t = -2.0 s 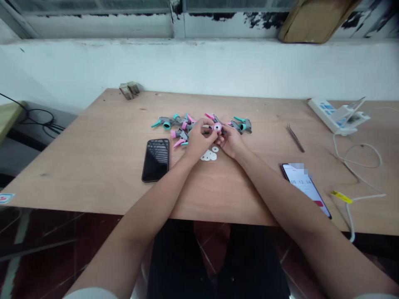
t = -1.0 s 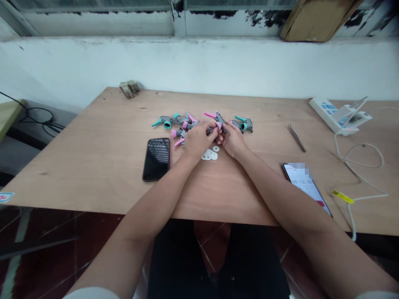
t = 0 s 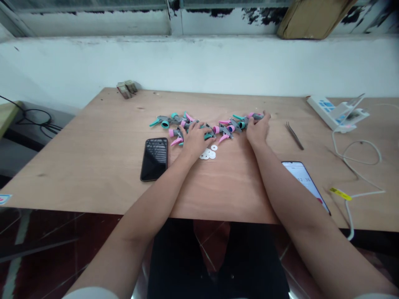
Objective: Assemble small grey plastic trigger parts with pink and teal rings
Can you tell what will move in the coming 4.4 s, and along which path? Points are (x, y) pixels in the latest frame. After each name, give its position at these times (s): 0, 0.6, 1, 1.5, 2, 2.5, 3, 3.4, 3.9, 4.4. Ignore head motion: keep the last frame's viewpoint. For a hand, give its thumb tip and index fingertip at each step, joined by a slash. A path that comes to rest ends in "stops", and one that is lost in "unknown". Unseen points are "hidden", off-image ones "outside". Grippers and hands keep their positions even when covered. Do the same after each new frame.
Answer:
grey trigger sprayer with teal ring: hidden (205, 128) (203, 128) (205, 129) (199, 110) (194, 112) (181, 109) (202, 123) (204, 126) (207, 125)
grey trigger sprayer with teal ring: hidden hidden hidden hidden (198, 148) (198, 148) (197, 140) (209, 132) stops
white washer: (214, 147) (214, 147) (214, 146) (214, 146) (214, 140) (210, 131) (202, 145) (211, 125) stops
left hand: (214, 139)/(214, 133) (207, 133)/(203, 121) (201, 129)/(203, 123) (202, 131)/(204, 125) (200, 113)/(194, 109) (197, 113)/(201, 114) (182, 106)/(187, 104) (200, 114)/(202, 116) (209, 118)/(209, 123) (209, 118)/(207, 120)
right hand: (251, 118)/(262, 111) (212, 134)/(210, 128) (211, 146)/(211, 145) (212, 145)/(214, 144) (212, 142)/(216, 141) (209, 132)/(209, 134) (199, 147)/(199, 151) (211, 126)/(204, 126) (210, 127)/(210, 130) (213, 126)/(211, 128)

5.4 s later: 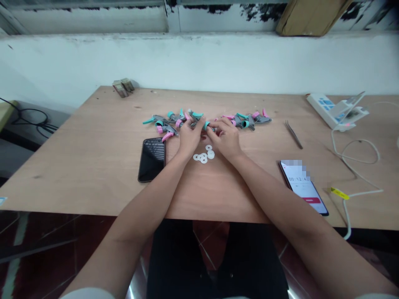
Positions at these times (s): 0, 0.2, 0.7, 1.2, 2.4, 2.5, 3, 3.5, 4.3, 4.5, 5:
grey trigger sprayer with teal ring: (204, 125) (209, 124) (242, 110) (294, 128) stops
grey trigger sprayer with teal ring: (247, 121) (247, 121) (246, 122) (245, 122) (201, 122) (196, 121) (193, 119) (193, 126) (201, 125) stops
white washer: (213, 126) (214, 127) (244, 111) hidden hidden hidden hidden hidden hidden hidden hidden
white washer: (209, 148) (209, 148) (209, 148) (209, 148) (209, 148) (209, 148) (209, 148) (215, 129) (208, 124) stops
left hand: (206, 116)/(203, 121) (211, 117)/(206, 131) (204, 114)/(211, 130) (200, 112)/(208, 125) (204, 115)/(198, 108) (199, 114)/(192, 107) (196, 112)/(189, 108) (198, 115)/(190, 107) (212, 126)/(203, 121) (210, 126)/(203, 121) (209, 129)/(203, 123)
right hand: (209, 126)/(208, 127) (206, 129)/(211, 115) (242, 115)/(239, 106) (248, 127)/(243, 116) (214, 124)/(209, 119) (212, 127)/(209, 125) (206, 149)/(209, 147) (215, 122)/(218, 131) (213, 122)/(208, 121) (211, 123)/(207, 121) (210, 126)/(208, 124)

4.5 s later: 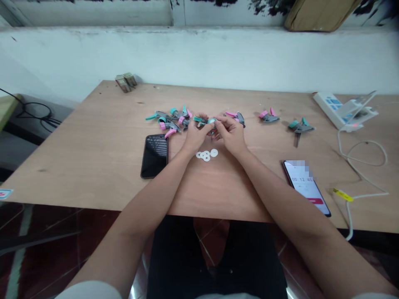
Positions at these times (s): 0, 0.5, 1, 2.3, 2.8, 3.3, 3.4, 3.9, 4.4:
grey trigger sprayer with pink ring: (269, 117) (269, 117) (269, 117) (269, 117) (269, 117) (269, 117) (269, 117) (264, 117) (247, 112)
grey trigger sprayer with teal ring: (205, 122) (206, 124) (204, 122) (210, 122) (254, 120) (252, 126) (251, 127) (277, 137) (277, 137)
left hand: (214, 124)/(206, 119) (213, 127)/(207, 121) (207, 115)/(205, 115) (210, 116)/(208, 108) (217, 119)/(214, 117) (215, 117)/(209, 113) (214, 117)/(209, 113) (210, 115)/(210, 113) (208, 115)/(211, 113)
right hand: (214, 121)/(211, 118) (214, 124)/(211, 121) (214, 125)/(212, 122) (210, 126)/(215, 115) (255, 113)/(254, 120) (261, 117)/(260, 117) (259, 116)/(257, 120) (251, 118)/(254, 122) (248, 116)/(250, 105)

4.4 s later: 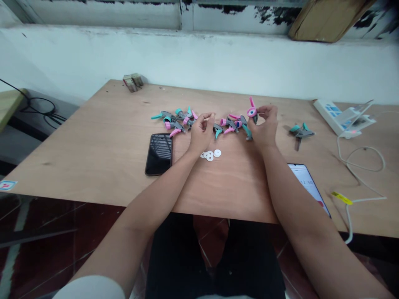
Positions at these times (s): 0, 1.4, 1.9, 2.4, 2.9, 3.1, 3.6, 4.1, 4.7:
grey trigger sprayer with pink ring: (254, 113) hidden (263, 126) stops
grey trigger sprayer with pink ring: (239, 121) hidden (203, 111) (213, 115) (218, 116) (220, 118) (222, 122) (221, 117) (249, 130)
white washer: (218, 153) (218, 153) (218, 153) (217, 142) (223, 121) (223, 122) (222, 125) (214, 116) hidden
left hand: (214, 115)/(216, 114) (221, 119)/(217, 114) (208, 110)/(199, 99) (213, 113)/(206, 103) (221, 119)/(216, 108) (224, 121)/(220, 108) (223, 128)/(226, 115) (214, 114)/(220, 112) (217, 121)/(219, 126)

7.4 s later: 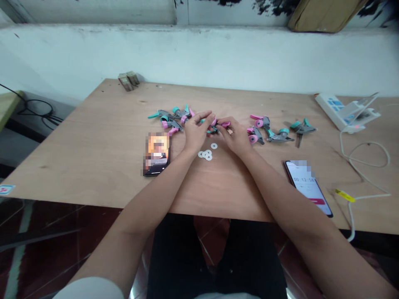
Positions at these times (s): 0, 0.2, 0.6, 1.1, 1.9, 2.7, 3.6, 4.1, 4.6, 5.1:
grey trigger sprayer with pink ring: (220, 125) (220, 124) (222, 122) (224, 125) (223, 122) hidden (245, 126) stops
grey trigger sprayer with teal ring: (213, 130) (213, 130) hidden hidden hidden (210, 126) (215, 113) (217, 118) stops
white washer: (214, 146) (214, 146) (214, 146) (214, 146) (214, 146) (214, 146) (215, 127) (216, 125) stops
left hand: (215, 114)/(213, 111) (213, 114)/(215, 114) (217, 118)/(218, 114) (218, 125)/(222, 119) (219, 119)/(219, 114) (206, 128)/(209, 122) (210, 116)/(212, 117) (216, 119)/(216, 123) (215, 120)/(215, 117) (217, 120)/(220, 118)

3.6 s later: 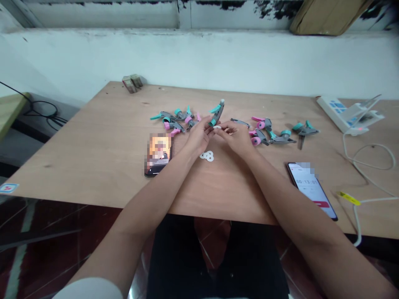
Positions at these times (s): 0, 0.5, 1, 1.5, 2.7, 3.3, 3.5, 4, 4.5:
grey trigger sprayer with teal ring: (217, 114) (220, 119) (216, 119) (218, 118) (216, 116) (221, 118) (223, 118) (235, 122) (233, 125)
grey trigger sprayer with pink ring: (193, 121) (193, 121) (193, 121) (193, 121) (193, 121) (193, 121) (193, 121) (199, 123) (207, 123)
left hand: (212, 117)/(214, 118) (218, 120)/(218, 124) (216, 121)/(217, 118) (219, 121)/(222, 119) (219, 120)/(220, 117) unknown
right hand: (214, 129)/(215, 131) (217, 129)/(223, 130) (221, 124)/(221, 127) (220, 124)/(223, 122) (220, 125)/(219, 126) (216, 131)/(217, 115) (221, 127)/(216, 119) (231, 125)/(228, 122) (204, 156)/(210, 152)

